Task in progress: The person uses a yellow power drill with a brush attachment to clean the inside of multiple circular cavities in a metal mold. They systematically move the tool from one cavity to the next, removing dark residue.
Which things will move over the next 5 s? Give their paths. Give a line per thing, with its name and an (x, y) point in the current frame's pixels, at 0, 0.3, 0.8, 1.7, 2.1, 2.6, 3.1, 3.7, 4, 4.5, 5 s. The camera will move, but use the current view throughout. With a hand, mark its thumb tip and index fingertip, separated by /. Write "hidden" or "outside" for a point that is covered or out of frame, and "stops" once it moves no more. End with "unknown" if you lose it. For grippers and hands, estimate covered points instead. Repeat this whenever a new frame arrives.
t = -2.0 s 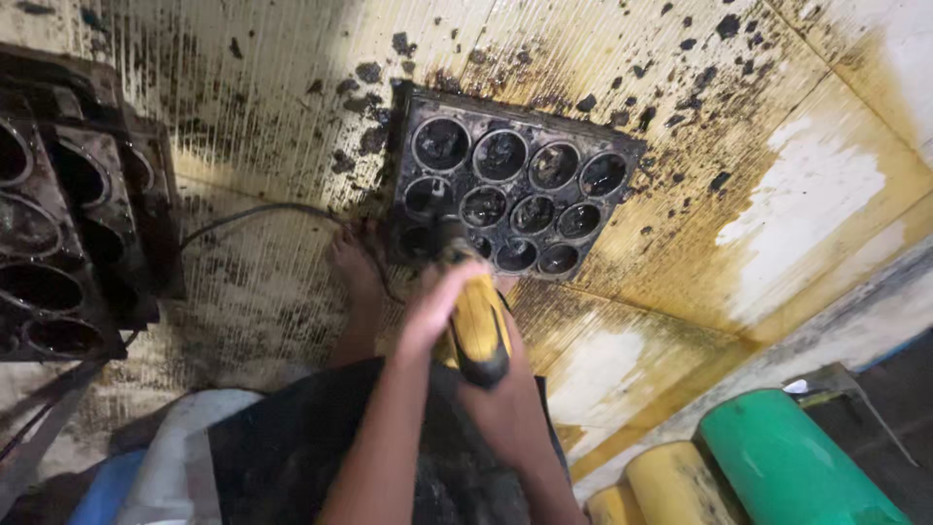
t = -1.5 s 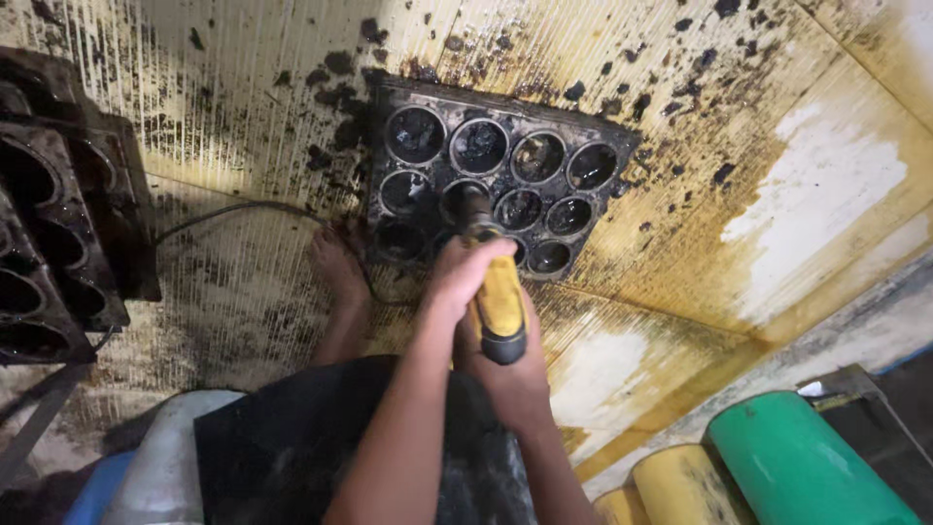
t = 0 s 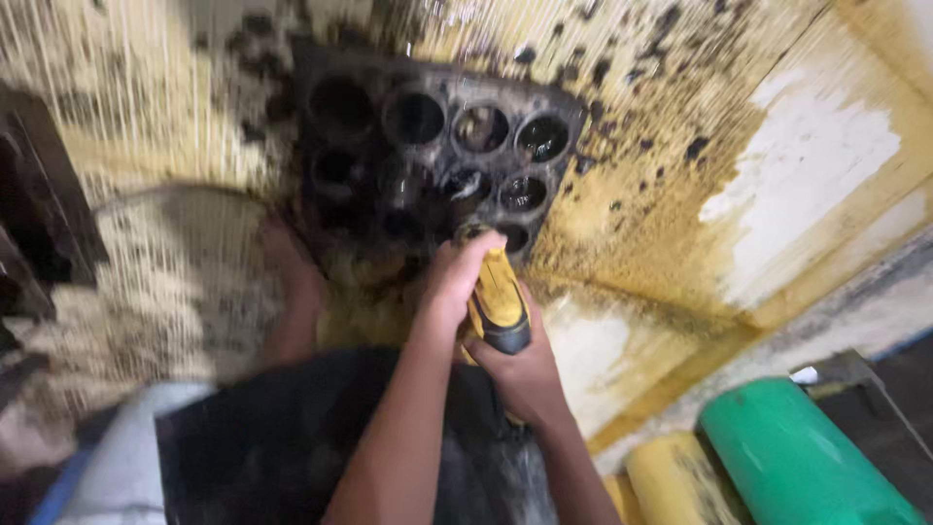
yellow power drill: (497, 292) (503, 292) (555, 307) (554, 294) (579, 282) (587, 245) (592, 242) (597, 232) (613, 268) (532, 224) (555, 219)
left hand: (512, 232)/(504, 249) (509, 236)/(499, 247) (559, 254)/(548, 263) (558, 251)/(542, 254) (580, 231)/(572, 238) (589, 189)/(577, 206) (582, 187)/(570, 203) (591, 191)/(578, 200) (619, 201)/(600, 210) (536, 171)/(528, 184) (547, 163)/(532, 188)
right hand: (474, 344)/(505, 280) (469, 339)/(503, 276) (525, 356)/(557, 303) (523, 346)/(547, 302) (548, 341)/(581, 282) (565, 302)/(582, 268) (566, 296)/(578, 272) (565, 294)/(581, 268) (573, 307)/(602, 262) (496, 279)/(528, 214) (519, 277)/(530, 262)

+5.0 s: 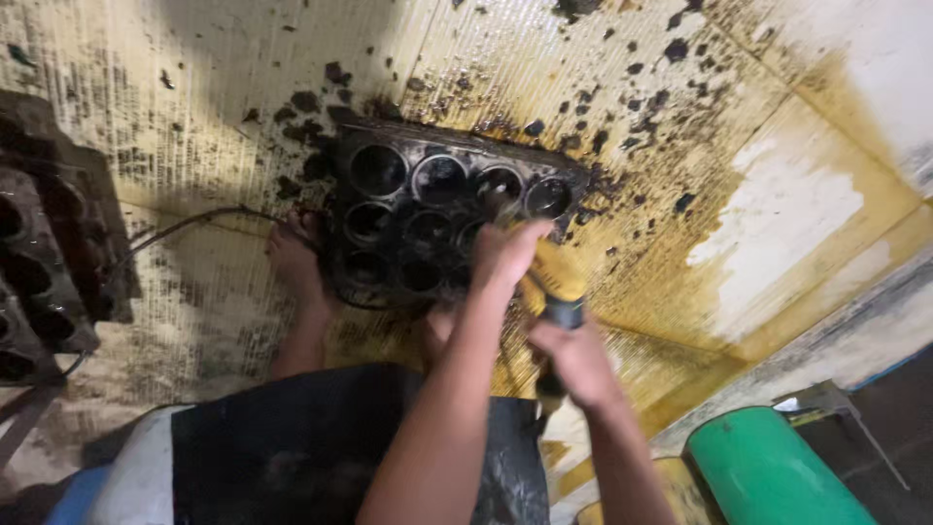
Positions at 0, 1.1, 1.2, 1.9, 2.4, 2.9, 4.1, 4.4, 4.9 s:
yellow power drill: (553, 273) (514, 301) (495, 279) (484, 248) (413, 263) (430, 263) (504, 207) (496, 205) (516, 380)
dark twelve-cup metal mold tray: (26, 284) (26, 284) (26, 284) (26, 284) (26, 284) (26, 284) (26, 284) outside (184, 302)
left hand: (545, 224)/(531, 241) (515, 236)/(508, 246) (492, 227)/(490, 237) (480, 202)/(471, 226) (412, 218)/(421, 222) (428, 197)/(425, 216) outside/(1, 374) outside (88, 392)/(89, 404)
right hand: (521, 325)/(530, 311) (484, 350)/(515, 285) (473, 343)/(506, 267) (456, 309)/(478, 272) (383, 331)/(417, 247) (398, 310)/(430, 256) (510, 255)/(515, 252) (516, 255)/(505, 247) (525, 441)/(516, 414)

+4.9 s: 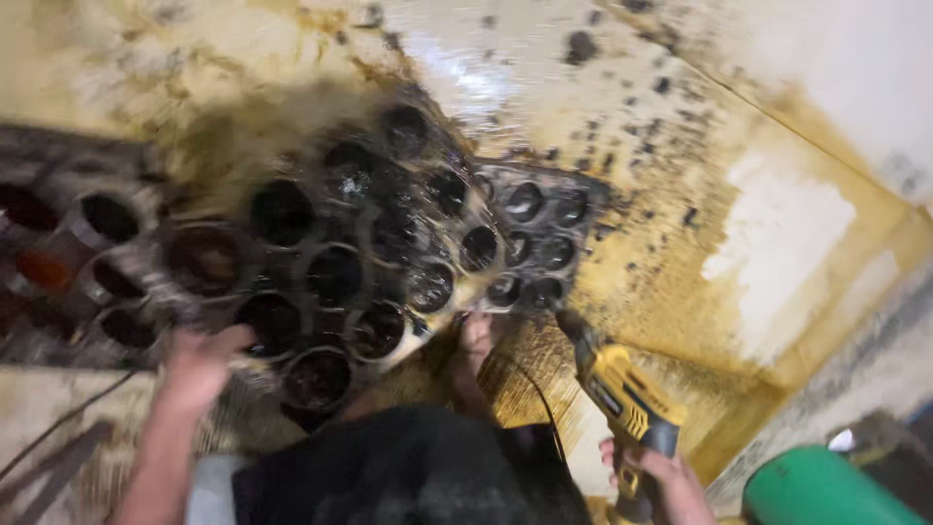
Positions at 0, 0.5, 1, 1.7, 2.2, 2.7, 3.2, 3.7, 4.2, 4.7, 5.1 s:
yellow power drill: (624, 394) (672, 414) (653, 393) (638, 392) (671, 352) (674, 352) (730, 330) (735, 302) (726, 303) (695, 295) (701, 282)
dark twelve-cup metal mold tray: (343, 260) (595, 233) stops
left hand: (244, 328)/(239, 341) (460, 255)/(441, 239) (664, 345)/(639, 344) (642, 348)/(618, 358) (676, 302)/(649, 316) (676, 304)/(657, 320) (718, 282)/(695, 293) (725, 246)/(689, 271) (726, 252)/(699, 271) (691, 239)/(670, 260) (686, 237)/(667, 260)
right hand: (636, 457)/(618, 431) (673, 478)/(672, 457) (642, 436)/(662, 389) (623, 448)/(640, 398) (654, 397)/(668, 365) (667, 397)/(680, 353) (717, 388)/(725, 348) (724, 352)/(724, 339) (717, 357)/(722, 331) (684, 351)/(696, 309) (682, 352)/(690, 323)

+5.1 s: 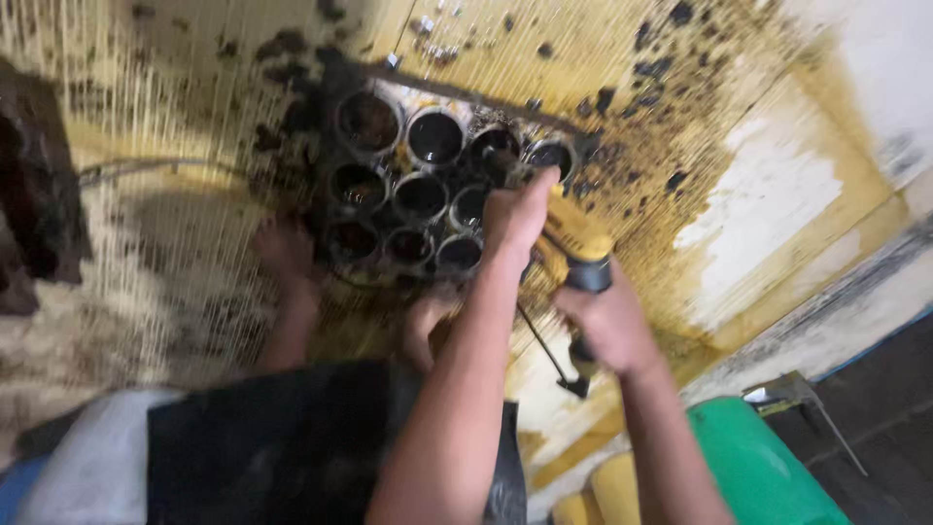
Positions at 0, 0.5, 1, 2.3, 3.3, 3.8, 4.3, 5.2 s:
yellow power drill: (571, 233) (583, 227) (544, 322) (512, 345) (479, 361) (435, 342) (433, 336) (453, 294)
left hand: (554, 184)/(543, 210) (557, 187)/(540, 212) (538, 245)/(527, 253) (512, 289)/(490, 282) (474, 300)/(467, 291) (433, 281)/(438, 285) (432, 288)/(435, 303) (451, 240)/(454, 255)
right hand: (550, 312)/(561, 279) (557, 312)/(562, 309) (529, 373)/(547, 320) (499, 413)/(523, 347) (467, 423)/(496, 348) (412, 394)/(447, 327) (410, 398)/(438, 331) (431, 361)/(455, 284)

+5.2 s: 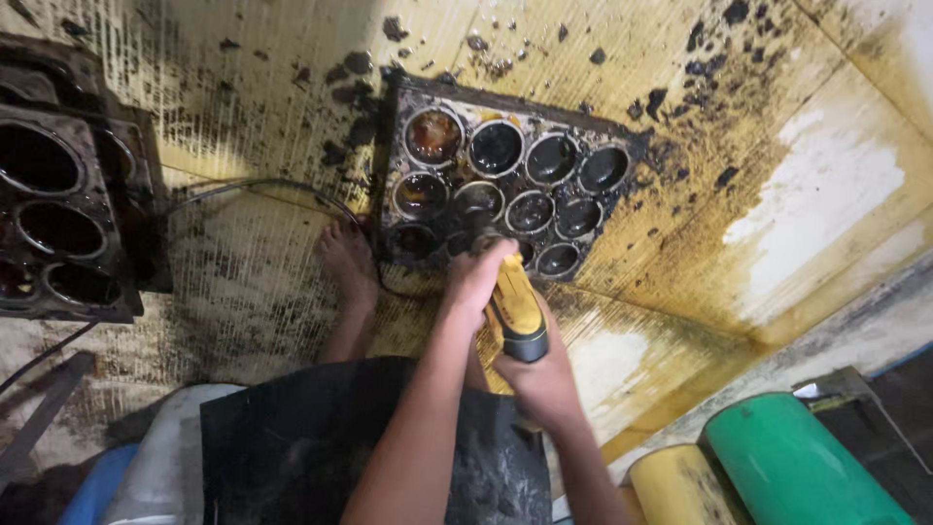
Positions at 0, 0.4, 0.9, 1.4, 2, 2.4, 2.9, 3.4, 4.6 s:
yellow power drill: (515, 299) (537, 305) (565, 239) (536, 273) (495, 236) (498, 228) (482, 276) (486, 320) (456, 336)
left hand: (511, 247)/(512, 260) (521, 237)/(522, 251) (557, 181)/(551, 204) (518, 202)/(526, 213) (483, 180)/(485, 207) (485, 165)/(483, 196) (476, 212)/(483, 223) (480, 243)/(480, 255) (448, 290)/(451, 298)
right hand: (498, 362)/(518, 291) (521, 369)/(550, 285) (549, 308)/(564, 265) (517, 345)/(547, 249) (466, 308)/(483, 236) (457, 294)/(472, 237) (446, 349)/(489, 281) (463, 366)/(486, 304) (435, 399)/(456, 328)

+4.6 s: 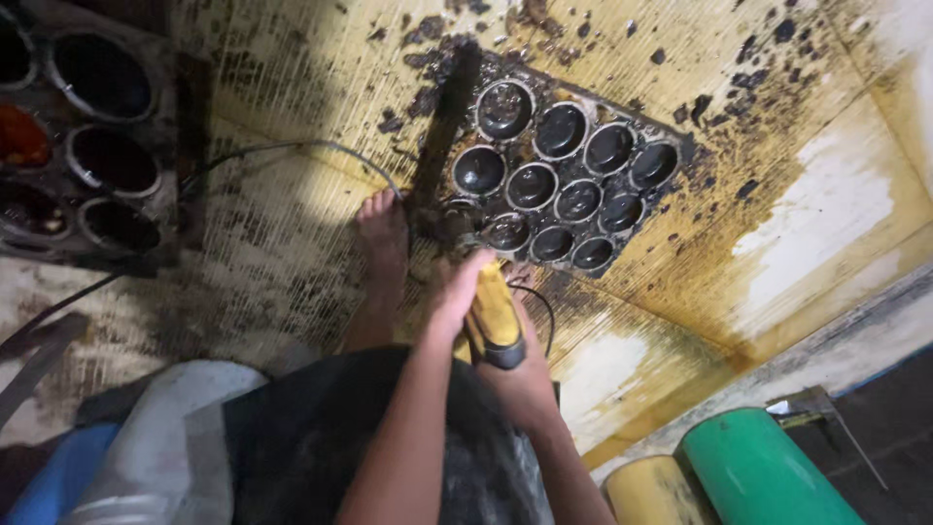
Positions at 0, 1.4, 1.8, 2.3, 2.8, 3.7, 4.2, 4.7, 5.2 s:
yellow power drill: (494, 308) (486, 272) (517, 286) (537, 348) (609, 405) (601, 343) (589, 336) (596, 340) (591, 348)
dark twelve-cup metal mold tray with orange residue: (76, 143) (76, 143) outside (96, 138) (516, 194) (524, 184) stops
left hand: (487, 260)/(483, 269) (275, 192)/(249, 180) outside (111, 271)/(112, 274) (475, 254)/(491, 248) (605, 297)/(587, 298) (591, 292)/(574, 303) (592, 295)/(574, 300) (594, 300)/(580, 302)
right hand: (478, 369)/(501, 300) (486, 338)/(511, 281) (518, 348)/(528, 304) (541, 414)/(530, 385) (595, 463)/(600, 425) (585, 390)/(613, 339) (576, 384)/(584, 339) (579, 388)/(597, 338) (572, 399)/(599, 344)

